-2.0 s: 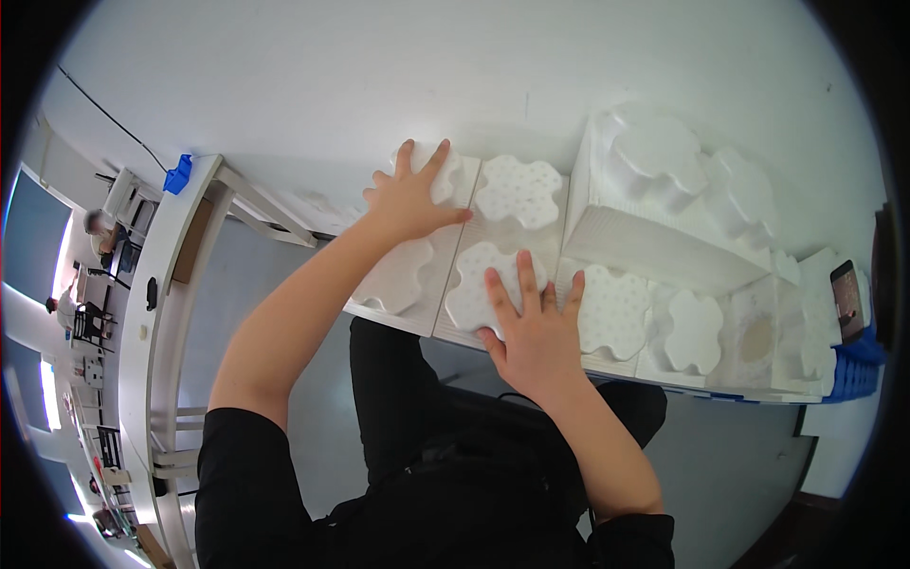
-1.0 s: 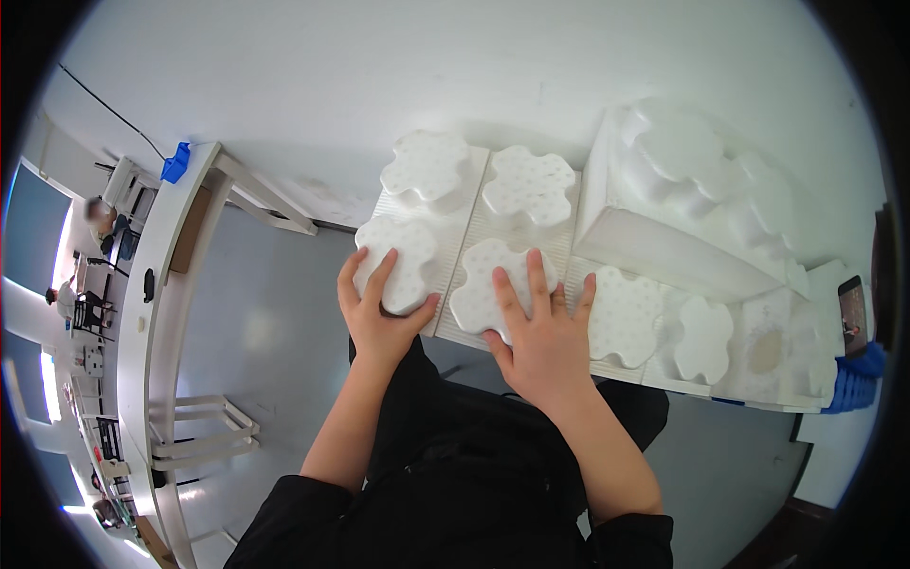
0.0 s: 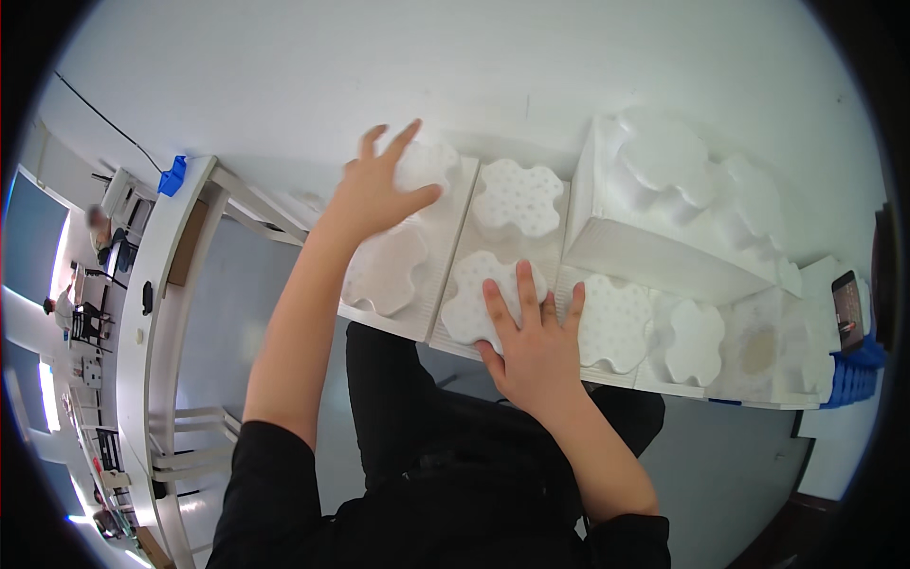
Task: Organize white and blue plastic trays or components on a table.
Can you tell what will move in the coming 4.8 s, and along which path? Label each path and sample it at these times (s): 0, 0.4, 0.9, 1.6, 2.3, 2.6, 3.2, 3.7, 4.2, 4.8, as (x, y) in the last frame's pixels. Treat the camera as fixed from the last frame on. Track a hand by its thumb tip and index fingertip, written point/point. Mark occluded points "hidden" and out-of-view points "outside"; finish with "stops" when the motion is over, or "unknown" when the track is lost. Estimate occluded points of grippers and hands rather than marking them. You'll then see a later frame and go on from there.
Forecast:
white two-stud foam block: (407, 239) (408, 239) (418, 236) (407, 238) (342, 249) (439, 366) (676, 371) (693, 337) (710, 322) (703, 318)
left hand: (428, 201)/(410, 132) (448, 209)/(438, 142) (432, 278)/(400, 191) (419, 311)/(386, 269) (184, 473)/(119, 357) (264, 520)/(200, 440) (573, 479)/(638, 436) (582, 469)/(583, 311) (597, 402)/(609, 320) (597, 409)/(601, 299)
right hand: (482, 345)/(489, 285) (483, 344)/(492, 285) (487, 345)/(493, 286) (489, 343)/(495, 283) (492, 351)/(507, 287) (604, 409)/(603, 375) (699, 413)/(722, 394) (698, 417)/(736, 402) (794, 367)/(814, 323) (794, 270)/(790, 264)

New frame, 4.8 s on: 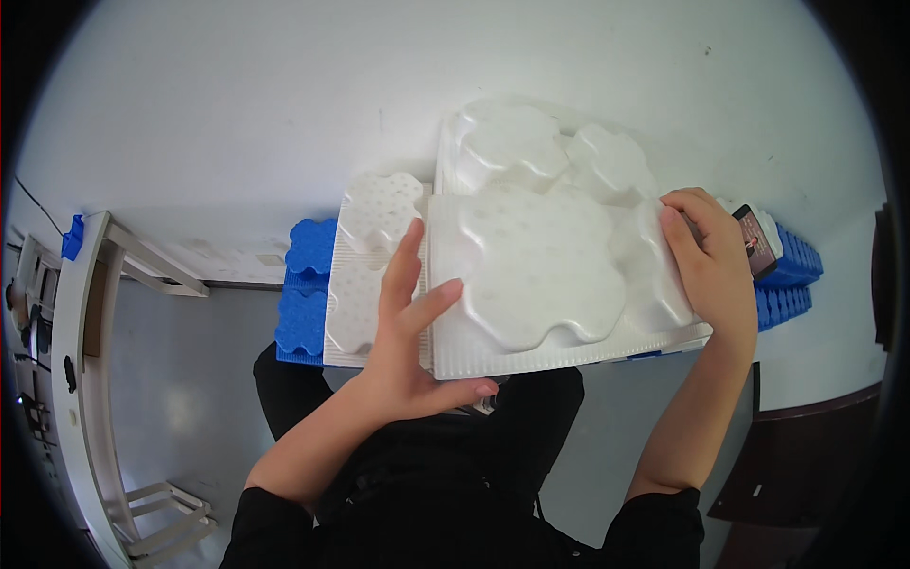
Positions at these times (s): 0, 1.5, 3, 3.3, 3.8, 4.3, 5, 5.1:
white two-stud foam block: (576, 277) (582, 283) (570, 268) (570, 265) (576, 258) (562, 246) (234, 352) (242, 353)
left hand: (494, 388)/(458, 280) (490, 363)/(467, 273) (494, 374)/(439, 255) (510, 371)/(431, 249) (516, 367)/(434, 243) (503, 359)/(376, 149) (179, 347)/(169, 311) (203, 363)/(185, 323)
right hand: (668, 213)/(665, 209) (667, 221)/(669, 216) (698, 244)/(693, 215) (670, 340)/(685, 223) (681, 328)/(693, 227) (779, 341)/(771, 216) (318, 471)/(274, 457) (329, 470)/(290, 456)

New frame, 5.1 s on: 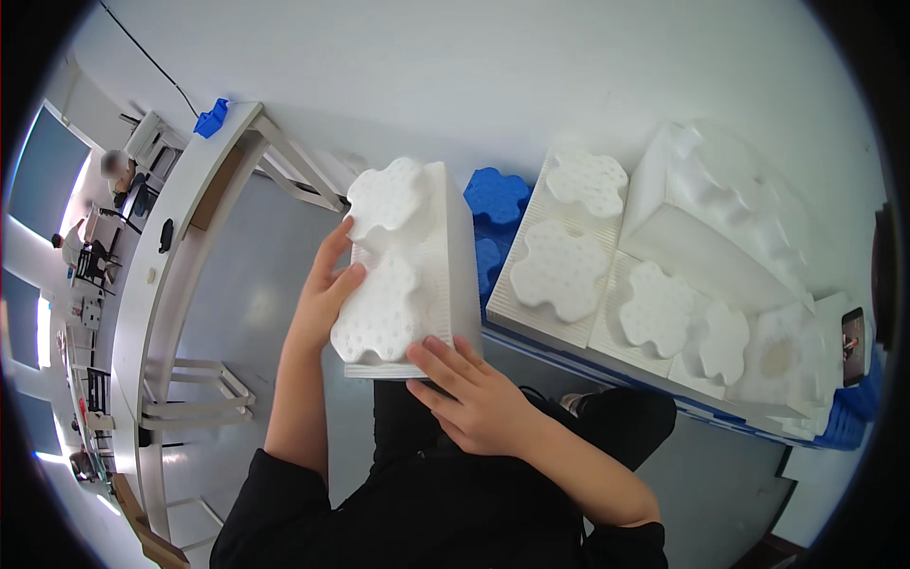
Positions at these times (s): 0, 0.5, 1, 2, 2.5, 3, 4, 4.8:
white two-stud foam block: (402, 267) (424, 259) (471, 214) (415, 224) (730, 303) (740, 283) (738, 286) (724, 302)
left hand: (353, 264)/(341, 220) (415, 310)/(396, 218) (488, 247)/(475, 170) (328, 359)/(303, 226) (640, 422)/(736, 376) (653, 365)/(666, 228) (684, 366)/(691, 248) (662, 372)/(668, 272)
right hand: (439, 412)/(410, 385) (542, 407)/(538, 381) (684, 349)/(696, 323) (674, 356)/(718, 313) (735, 411)/(837, 380) (785, 391)/(815, 376) (827, 319)/(823, 285) (805, 331)/(803, 298)

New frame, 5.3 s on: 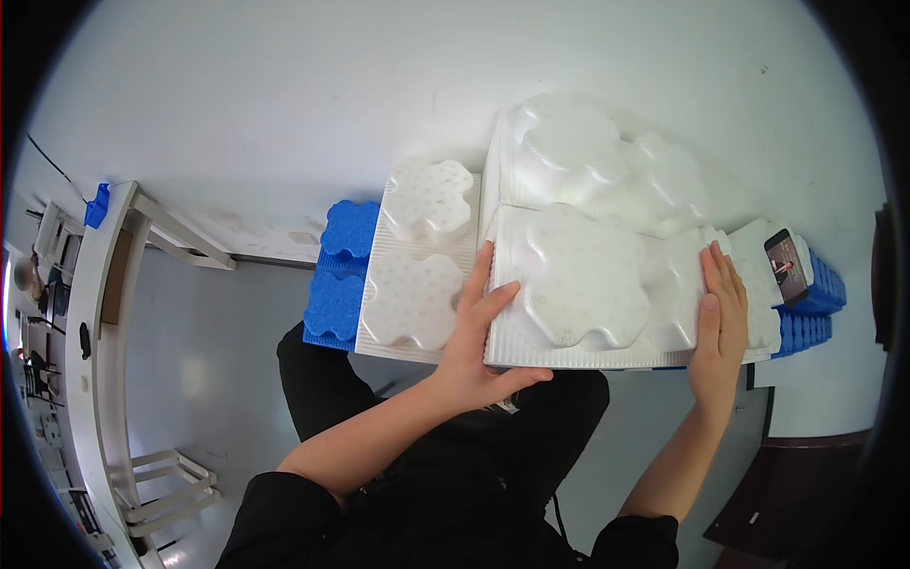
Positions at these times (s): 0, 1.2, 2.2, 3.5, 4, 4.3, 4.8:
left hand: (549, 377)/(517, 280) (363, 351)/(353, 295) (402, 326)/(468, 263) (400, 323)/(467, 276) (426, 268)/(441, 184) (455, 230)/(452, 152) (447, 231)/(466, 157)
right hand: (712, 297)/(705, 257) (730, 392)/(761, 375) (443, 390)/(446, 378) (424, 390)/(415, 356) (404, 417)/(399, 392) (369, 326)/(402, 255) (376, 318)/(393, 243)

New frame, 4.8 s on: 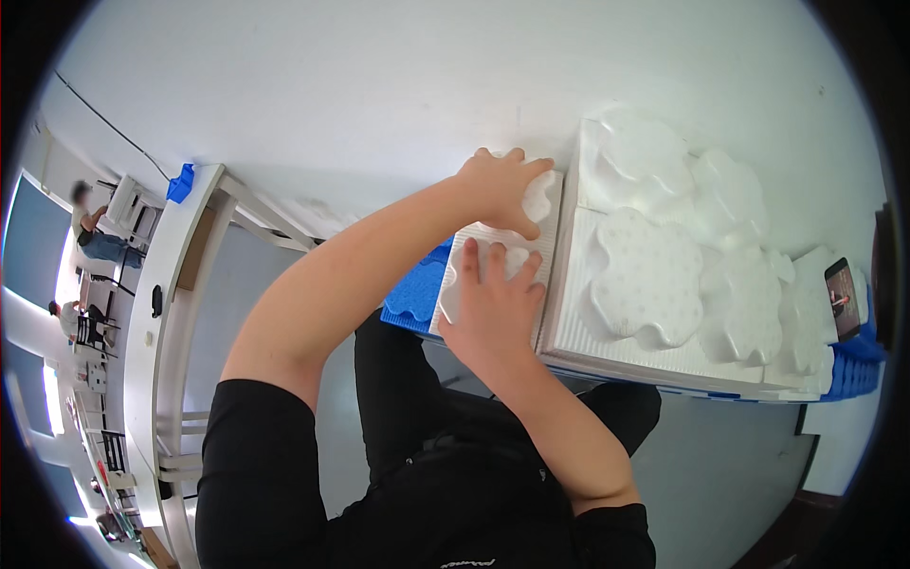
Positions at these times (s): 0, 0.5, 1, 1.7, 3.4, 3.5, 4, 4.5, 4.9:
white two-stud foam block: (500, 242) (496, 235) (496, 229) (425, 283) (461, 294) (457, 297) (459, 295) (397, 316) (666, 272)
damaged white single-stud foam block: (796, 320) (796, 320) (796, 320) (800, 329) (791, 107) (710, 100) (649, 96) (671, 124) (671, 124)
left hand: (522, 235)/(543, 166) (524, 228)/(543, 162) (525, 215)/(544, 151) (442, 251)/(463, 164) (491, 274)/(507, 198) (484, 274)/(501, 201) (488, 272)/(501, 199) (336, 226)/(304, 162) unknown
right hand: (449, 309)/(472, 242) (451, 310)/(465, 244) (445, 299)/(465, 229) (789, 351)/(832, 336) unknown

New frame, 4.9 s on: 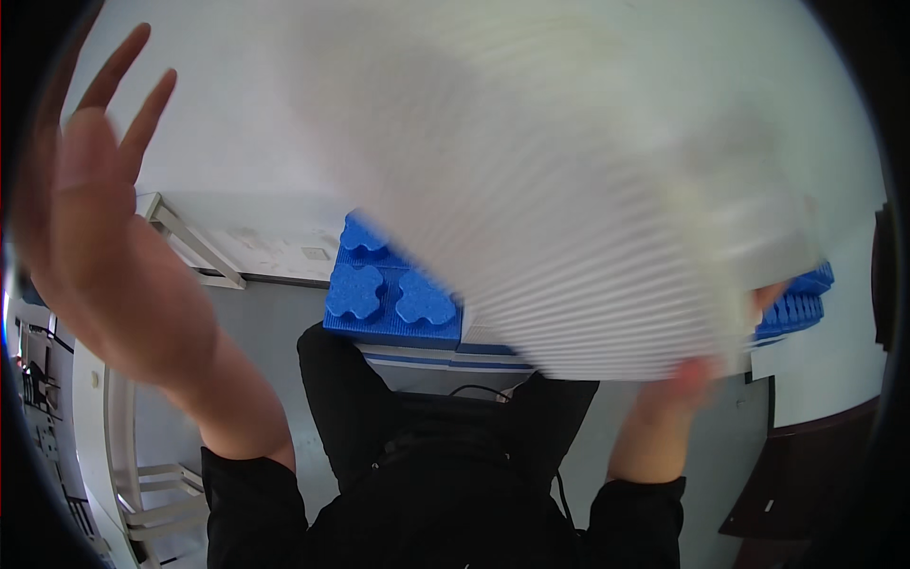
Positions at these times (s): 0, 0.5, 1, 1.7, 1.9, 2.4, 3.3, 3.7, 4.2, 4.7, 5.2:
white two-stud foam block: (569, 199) (725, 246) (707, 235) (699, 248) stops
blue two-stud foam block: (392, 302) (392, 302) (392, 302) (392, 302) (392, 302) (392, 302) (399, 296) (399, 301) (401, 305) (399, 298) (315, 287)
right hand: (700, 350)/(785, 226) (738, 313)/(791, 318) (707, 311)/(744, 284) (687, 190)/(688, 178) (694, 191)/(692, 183) (469, 401)/(462, 374) (432, 307)/(430, 258) (432, 314)/(429, 264) (433, 320)/(428, 271) (431, 318)/(429, 266) (401, 388)/(380, 291)

